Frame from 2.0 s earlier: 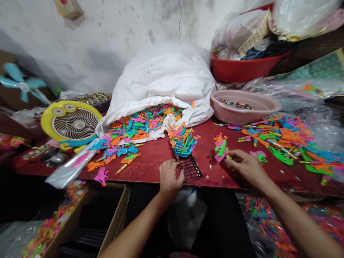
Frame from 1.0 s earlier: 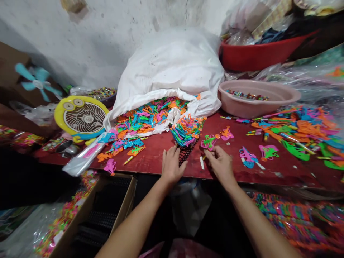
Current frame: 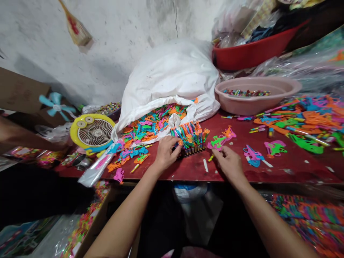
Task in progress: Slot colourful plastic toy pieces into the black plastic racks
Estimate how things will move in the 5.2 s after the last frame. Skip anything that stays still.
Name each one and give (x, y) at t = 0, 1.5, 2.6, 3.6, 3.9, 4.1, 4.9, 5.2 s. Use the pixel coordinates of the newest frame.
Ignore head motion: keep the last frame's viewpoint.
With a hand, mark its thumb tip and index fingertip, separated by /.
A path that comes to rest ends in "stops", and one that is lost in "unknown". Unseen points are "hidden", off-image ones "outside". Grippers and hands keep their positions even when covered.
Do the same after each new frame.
black plastic rack loaded with colourful toy pieces: (190, 142) (206, 160) (199, 157) (187, 154) (190, 162) (192, 162) stops
left hand: (181, 144)/(183, 142) (206, 195)/(201, 182) (186, 184)/(191, 172) (183, 183)/(188, 173) (197, 202)/(196, 184) (205, 209)/(198, 186) (202, 206)/(198, 188) (197, 200)/(197, 185)

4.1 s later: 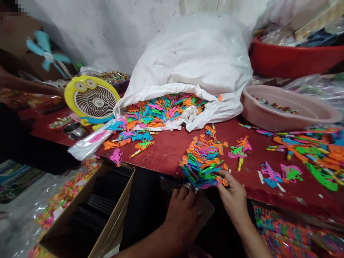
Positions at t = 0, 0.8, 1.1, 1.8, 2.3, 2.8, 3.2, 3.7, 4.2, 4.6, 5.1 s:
black plastic rack loaded with colourful toy pieces: (203, 165) (204, 166) (205, 165) (203, 158) (196, 159) (190, 163) (192, 162) (195, 164) (197, 164) (197, 164) (200, 164)
left hand: (207, 217)/(203, 192) (205, 213)/(203, 193) (201, 207)/(203, 191) (197, 197)/(204, 184) (181, 192)/(191, 181) (189, 161)/(192, 154) (187, 162)/(187, 160) (188, 167)/(188, 162) (190, 165)/(189, 163) (191, 164)/(190, 163) (194, 165)/(196, 164)
right hand: (214, 178)/(212, 172) (212, 175)/(210, 172) (212, 175)/(214, 170) (208, 180)/(209, 175) (214, 178)/(215, 170) (220, 173)/(204, 166) (212, 170)/(204, 167) (212, 170)/(205, 168) (210, 168)/(212, 168) (209, 169)/(208, 168) (222, 173)/(216, 166)

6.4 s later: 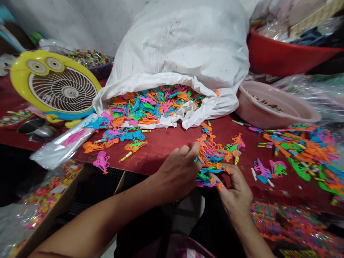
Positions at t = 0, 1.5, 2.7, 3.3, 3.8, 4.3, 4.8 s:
black plastic rack loaded with colourful toy pieces: (205, 168) (206, 166) (209, 164) (202, 164) (199, 160) (198, 155) (196, 153)
left hand: (196, 171)/(195, 169) (193, 175)/(194, 169) (195, 172)/(201, 169) (196, 169)/(198, 148) (196, 175)/(188, 149) (192, 171)/(190, 158) (185, 160)/(187, 157)
right hand: (213, 174)/(217, 168) (213, 176)/(210, 176) (214, 173)/(217, 180) (208, 179)/(215, 165) (198, 177)/(209, 160) (199, 177)/(213, 158) (206, 176)/(214, 157)

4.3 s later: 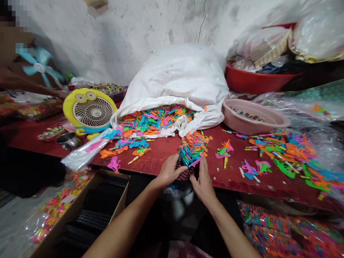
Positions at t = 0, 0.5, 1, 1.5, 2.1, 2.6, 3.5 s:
black plastic rack loaded with colourful toy pieces: (191, 155) (189, 154) (189, 152) (190, 151) (193, 149) (197, 150) (196, 151)
green and pink plastic toy pieces: (223, 153) (223, 153) (223, 153) (223, 153) (221, 153) (220, 155) (220, 169)
left hand: (187, 167)/(185, 158) (181, 160)/(183, 158) (181, 157)/(181, 159) (185, 158)/(185, 159) (184, 157)/(185, 155) (182, 166)/(182, 159) (197, 183)/(192, 167)
right hand: (194, 174)/(202, 156) (199, 173)/(204, 156) (194, 172)/(200, 155) (198, 159)/(202, 143) (225, 159)/(226, 158) (227, 162)/(227, 163) (213, 170)/(214, 169)

